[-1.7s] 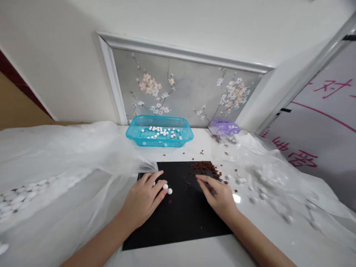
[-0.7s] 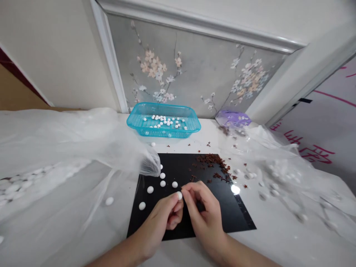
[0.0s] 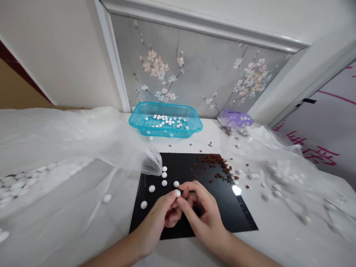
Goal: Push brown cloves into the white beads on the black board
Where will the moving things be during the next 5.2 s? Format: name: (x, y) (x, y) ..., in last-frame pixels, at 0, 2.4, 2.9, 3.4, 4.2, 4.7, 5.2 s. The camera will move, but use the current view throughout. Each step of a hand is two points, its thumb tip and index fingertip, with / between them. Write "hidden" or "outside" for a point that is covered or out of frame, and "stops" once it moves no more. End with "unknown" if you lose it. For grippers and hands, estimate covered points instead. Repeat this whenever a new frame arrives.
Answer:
white bead: hidden (159, 143) (175, 180) (184, 214) (181, 210) stops
left hand: (181, 189)/(175, 207) (159, 146)/(161, 144) (175, 182)/(176, 179) (184, 215)/(185, 214) (182, 214)/(183, 207) (183, 214)/(180, 215) (181, 211)/(178, 214)

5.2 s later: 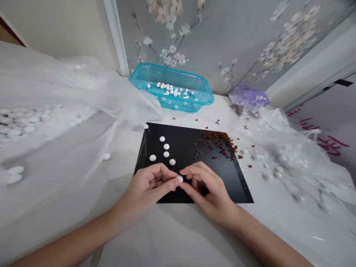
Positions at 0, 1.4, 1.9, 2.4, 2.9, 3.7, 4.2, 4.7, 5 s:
white bead: (180, 179) hidden hidden (176, 175) (169, 174) (176, 171) stops
white bead: (153, 158) (153, 158) (153, 158) (153, 158) (153, 158) (154, 164) (155, 168) (171, 177) (170, 177)

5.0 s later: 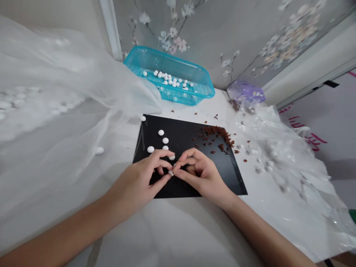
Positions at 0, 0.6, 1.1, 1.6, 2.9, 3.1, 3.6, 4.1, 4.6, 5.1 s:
white bead: (178, 165) (181, 162) (184, 160) (183, 154) stops
white bead: (171, 173) (170, 172) (170, 172) (171, 170) (178, 168) stops
white bead: (172, 157) (172, 157) (172, 157) (172, 157) (169, 170) stops
left hand: (168, 173)/(172, 158) (167, 173)/(170, 161) (168, 172)/(166, 165) (168, 172)/(171, 165) (168, 171)/(169, 169) (168, 171)/(167, 171) stops
right hand: (177, 170)/(182, 164) (172, 172)/(181, 165) (171, 171)/(181, 164) (208, 145)/(208, 142) (180, 167)/(176, 168) (177, 170)/(171, 171) (179, 177)/(169, 174) (181, 179)/(168, 178) (179, 178)/(169, 177) (181, 180)/(169, 181)

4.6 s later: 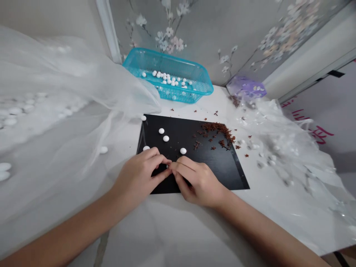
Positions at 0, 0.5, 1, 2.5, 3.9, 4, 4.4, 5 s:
left hand: (168, 166)/(167, 167) (168, 166)/(166, 168) (169, 167)/(167, 164) (175, 177)/(175, 176) (172, 177)/(171, 178) (172, 177)/(170, 179) (171, 176)/(169, 178) (173, 178)/(167, 178)
right hand: (179, 173)/(170, 173) (181, 176)/(171, 176) (204, 153)/(193, 147) (203, 144)/(199, 144) (177, 173)/(178, 173) (175, 174)/(177, 173) (174, 173)/(187, 165) (176, 168)/(183, 171)

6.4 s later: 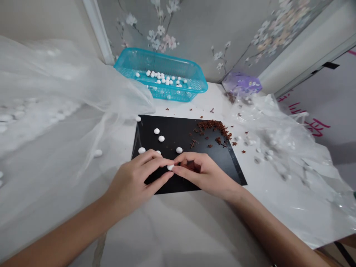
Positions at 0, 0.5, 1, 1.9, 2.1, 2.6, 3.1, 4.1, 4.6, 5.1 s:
white bead: (166, 163) (164, 155) (165, 158) stops
white bead: (142, 151) (142, 151) (142, 151) (162, 161) (170, 175) (168, 172) stops
left hand: (166, 172)/(171, 163) (164, 160)/(164, 156) (146, 153)/(150, 146) (163, 165)/(163, 155) (168, 177)/(171, 168) (167, 174)/(171, 171) (165, 173)/(167, 170) (168, 173)/(165, 167) (166, 173)/(163, 170) (167, 173)/(162, 170)
right hand: (174, 168)/(175, 171) (185, 180)/(182, 175) (179, 186)/(178, 180) (181, 165)/(177, 164) (182, 161)/(179, 158) (181, 164)/(176, 162) (185, 167)/(172, 166) (180, 177)/(169, 178) (180, 173)/(174, 177) (182, 174)/(173, 178)

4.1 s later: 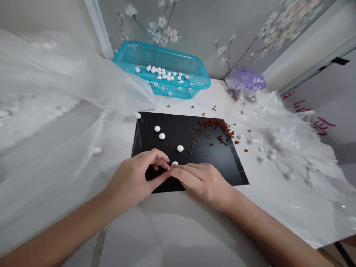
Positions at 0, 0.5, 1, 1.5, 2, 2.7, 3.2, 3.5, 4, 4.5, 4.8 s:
white bead: (169, 170) (170, 169) (170, 169) (170, 169) (169, 170) (169, 165) (176, 165) stops
white bead: (157, 128) (157, 128) (157, 128) (157, 128) (157, 128) (157, 128) (157, 128) (157, 128) (165, 131) (172, 132) (172, 132)
left hand: (168, 172)/(165, 165) (167, 172)/(163, 168) (167, 172)/(163, 169) (167, 173)/(162, 170) (166, 173)/(162, 171) (165, 168)/(165, 162) (164, 161)/(172, 144) (165, 158)/(168, 143) (170, 160)/(171, 145) (162, 160)/(162, 159) (165, 163)/(168, 158)
right hand: (181, 176)/(170, 177) (181, 172)/(174, 176) (183, 173)/(174, 177) (186, 178)/(175, 181) (183, 184)/(173, 190) (223, 132)/(218, 126) (218, 135)/(214, 135) (216, 136)/(211, 134) (211, 136)/(209, 136) (201, 139)/(201, 145) (187, 150)/(189, 156)

